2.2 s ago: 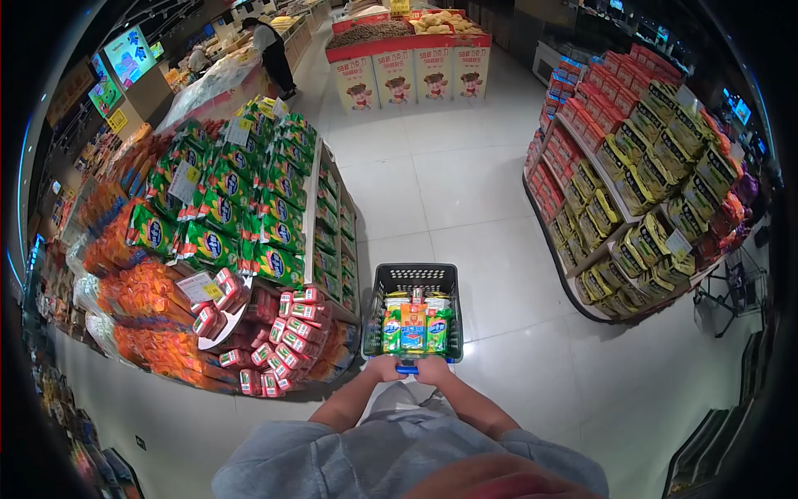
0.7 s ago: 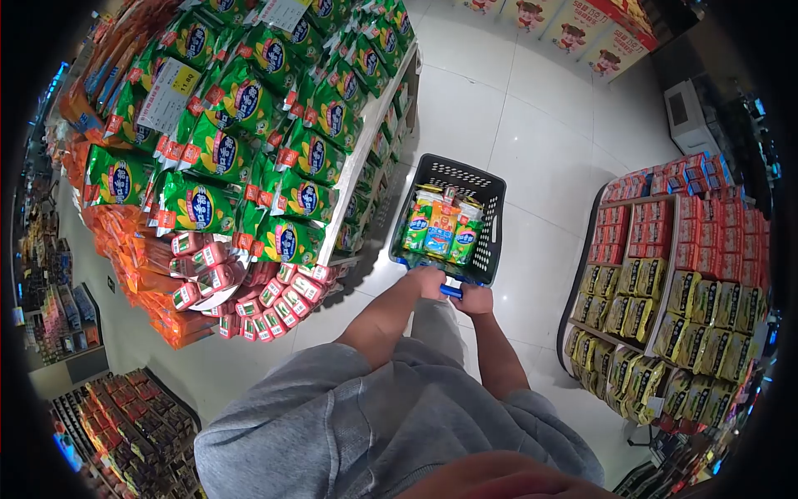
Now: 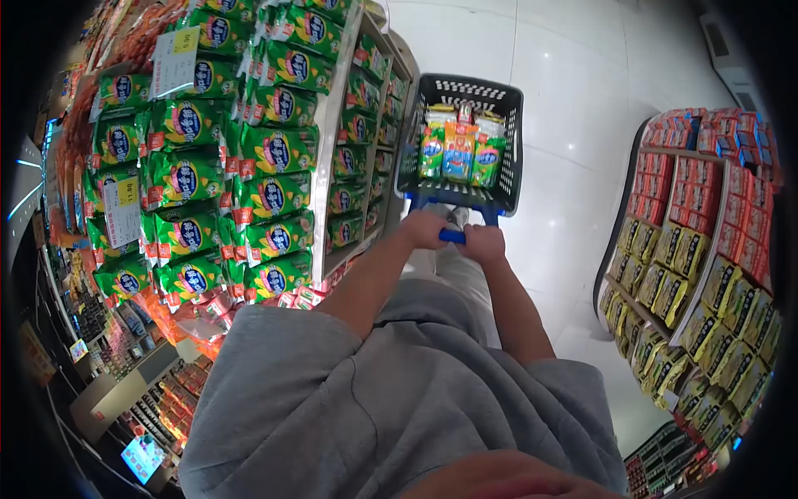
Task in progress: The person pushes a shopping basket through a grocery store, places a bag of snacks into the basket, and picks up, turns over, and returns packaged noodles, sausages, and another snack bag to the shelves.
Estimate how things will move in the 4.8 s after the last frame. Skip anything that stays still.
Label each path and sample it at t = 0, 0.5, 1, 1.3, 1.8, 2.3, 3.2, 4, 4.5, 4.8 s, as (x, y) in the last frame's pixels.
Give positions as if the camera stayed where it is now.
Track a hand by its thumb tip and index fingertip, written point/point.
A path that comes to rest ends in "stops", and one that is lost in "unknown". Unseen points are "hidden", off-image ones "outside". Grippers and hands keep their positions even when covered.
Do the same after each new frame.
black wheeled shopping basket with blue handle: (461, 143) (464, 116) (453, 117) (452, 118) (453, 117) (453, 115) (449, 116) (446, 117) (434, 131) (431, 149)
left hand: (444, 246)/(440, 236) (448, 217)/(440, 208) (448, 220)/(440, 206) (449, 220)/(440, 205) (450, 217)/(443, 202) (450, 216)/(442, 201) (451, 218)/(440, 204) (450, 215)/(439, 203) (449, 207)/(441, 196) (438, 220)/(436, 197)
right hand: (459, 241)/(470, 238) (462, 215)/(474, 211) (461, 218)/(473, 213) (461, 217)/(474, 214) (461, 214)/(474, 212) (462, 215)/(475, 211) (462, 216)/(475, 212) (461, 214)/(474, 212) (464, 205)/(475, 202) (463, 207)/(473, 199)

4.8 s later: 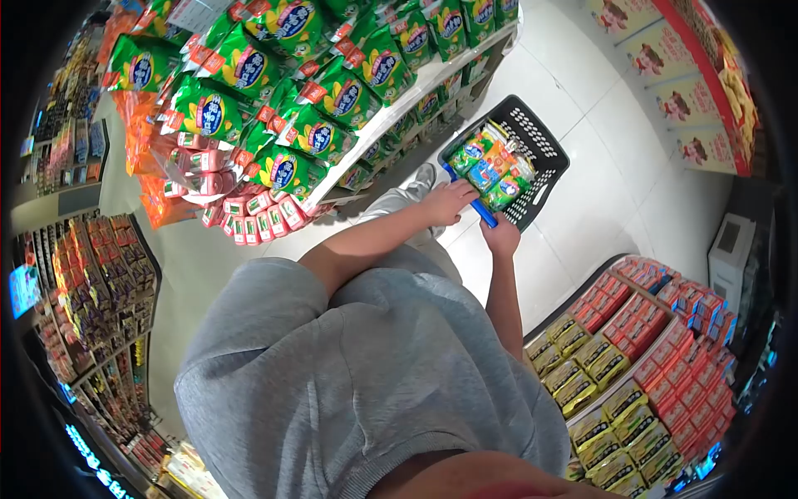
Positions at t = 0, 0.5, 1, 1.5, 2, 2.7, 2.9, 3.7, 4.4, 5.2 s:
green bag of corn sausages: (380, 66) (380, 66) (379, 61) (396, 88) (409, 135) (402, 137) (404, 131) (418, 133) (415, 137) (451, 140)
left hand: (462, 217)/(475, 198) (400, 171)/(403, 151) (376, 56)/(380, 32) (376, 88)/(381, 83) (361, 99)/(349, 50) (379, 120)/(385, 100) (382, 116)/(385, 93) (400, 102)/(410, 92) (400, 107)/(407, 97) (453, 108)/(456, 101)
right hand: (483, 220)/(492, 219) (483, 219)/(493, 217) (487, 224)/(494, 222) (434, 170)/(470, 134) (374, 131)/(393, 107) (382, 112)/(405, 107) (389, 113)/(413, 104) (416, 110)/(433, 108) (416, 112)/(432, 112) (470, 117)/(480, 121)

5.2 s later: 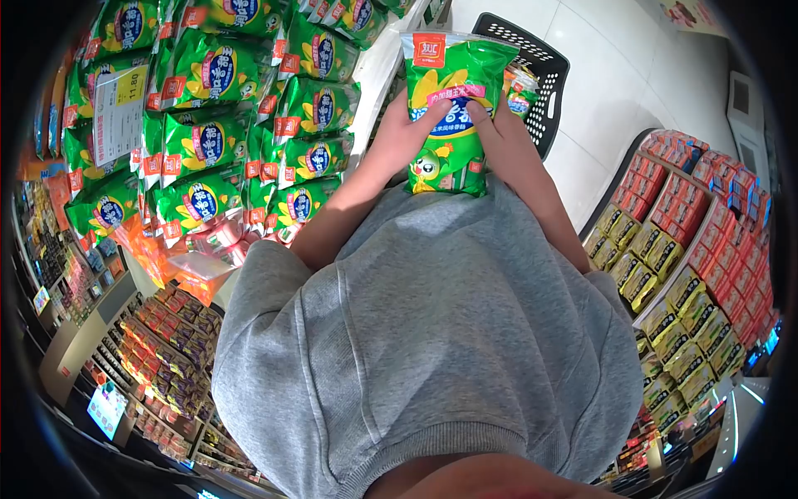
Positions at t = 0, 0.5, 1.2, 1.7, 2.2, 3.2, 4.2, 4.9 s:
green bag of corn sausages: (453, 114) (501, 109) (584, 133) (605, 143) (613, 150) (620, 145) (618, 139) (628, 121)
left hand: (449, 103)/(446, 86) (502, 99)/(498, 85) (593, 124)/(583, 112) (614, 141)/(605, 120) (617, 170)/(607, 127) (626, 154)/(617, 119) (621, 154)/(612, 119) (611, 138)/(606, 124)
right hand: (471, 105)/(480, 93) (521, 105)/(522, 96) (597, 135)/(590, 125) (613, 147)/(606, 140) (623, 158)/(618, 138) (633, 148)/(625, 133) (633, 149)/(623, 130) (627, 171)/(622, 135)

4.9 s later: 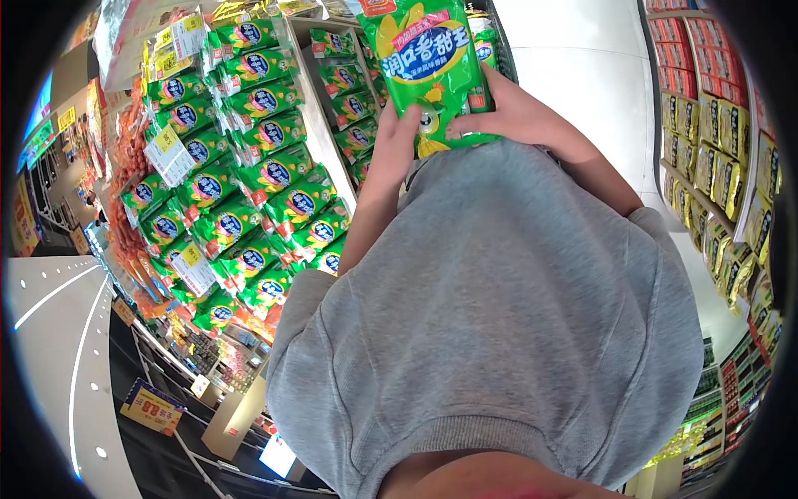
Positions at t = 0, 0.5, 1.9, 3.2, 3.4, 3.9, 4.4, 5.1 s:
black wheeled shopping basket with blue handle: (480, 44) (480, 44) (480, 44) (480, 44) (480, 44) (480, 44) (480, 44) (461, 43)
green bag of corn sausages: (428, 60) (438, 62) (452, 60) (440, 111) (377, 130) (293, 162) (283, 170) (284, 169)
left hand: (415, 105)/(420, 85) (430, 97)/(438, 84) (454, 91)/(459, 79) (395, 164)/(385, 131) (344, 186)/(322, 152) (273, 207)/(266, 198) (271, 200)/(258, 194) (434, 141)/(437, 127)
right hand: (455, 121)/(448, 73) (468, 116)/(473, 77) (511, 119)/(502, 73) (425, 147)/(406, 116) (354, 162)/(322, 144) (267, 185)/(248, 184) (329, 157)/(314, 135) (455, 133)/(458, 126)

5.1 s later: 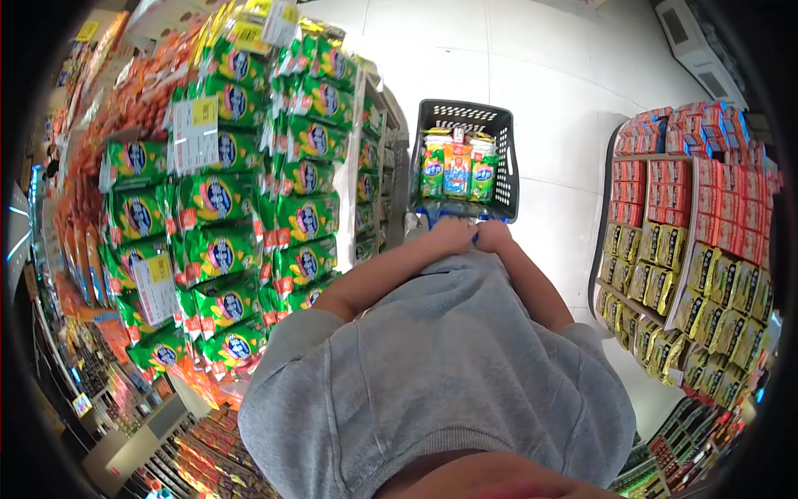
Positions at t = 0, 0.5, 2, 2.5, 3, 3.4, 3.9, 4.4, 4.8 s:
black wheeled shopping basket with blue handle: (465, 160) (456, 161) (468, 82) (445, 53) (433, 38) (423, 30) (397, 19) (350, 10) (344, 10)
left hand: (464, 243)/(468, 232) (473, 238)/(472, 222) (497, 95)/(497, 90) (493, 43)/(486, 40) (480, 11)/(475, 14) outside outside outside outside
right hand: (474, 240)/(475, 234) (474, 236)/(477, 228) (502, 95)/(504, 92) (496, 41)/(492, 40) (481, 12)/(480, 13) outside outside outside outside

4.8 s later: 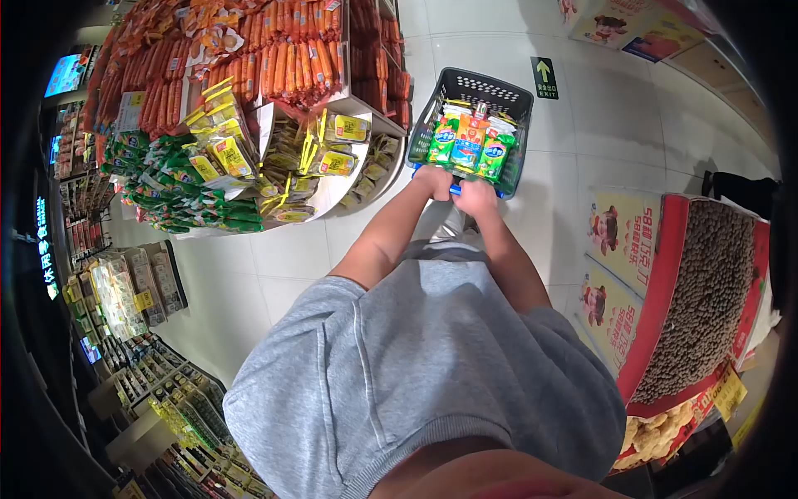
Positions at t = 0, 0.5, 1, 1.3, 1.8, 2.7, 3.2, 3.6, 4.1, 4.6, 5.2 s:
black wheeled shopping basket with blue handle: (471, 131) (466, 83) (462, 38) (467, 20) outside outside outside outside outside outside outside
left hand: (445, 197)/(441, 188) (463, 150)/(460, 149) (478, 87)/(476, 86) (477, 67)/(475, 68) (476, 14)/(472, 15) outside outside outside outside outside outside
right hand: (457, 196)/(463, 193) (473, 149)/(483, 148) (487, 85)/(493, 85) (491, 69)/(496, 67) (484, 17)/(488, 14) outside outside outside outside stops

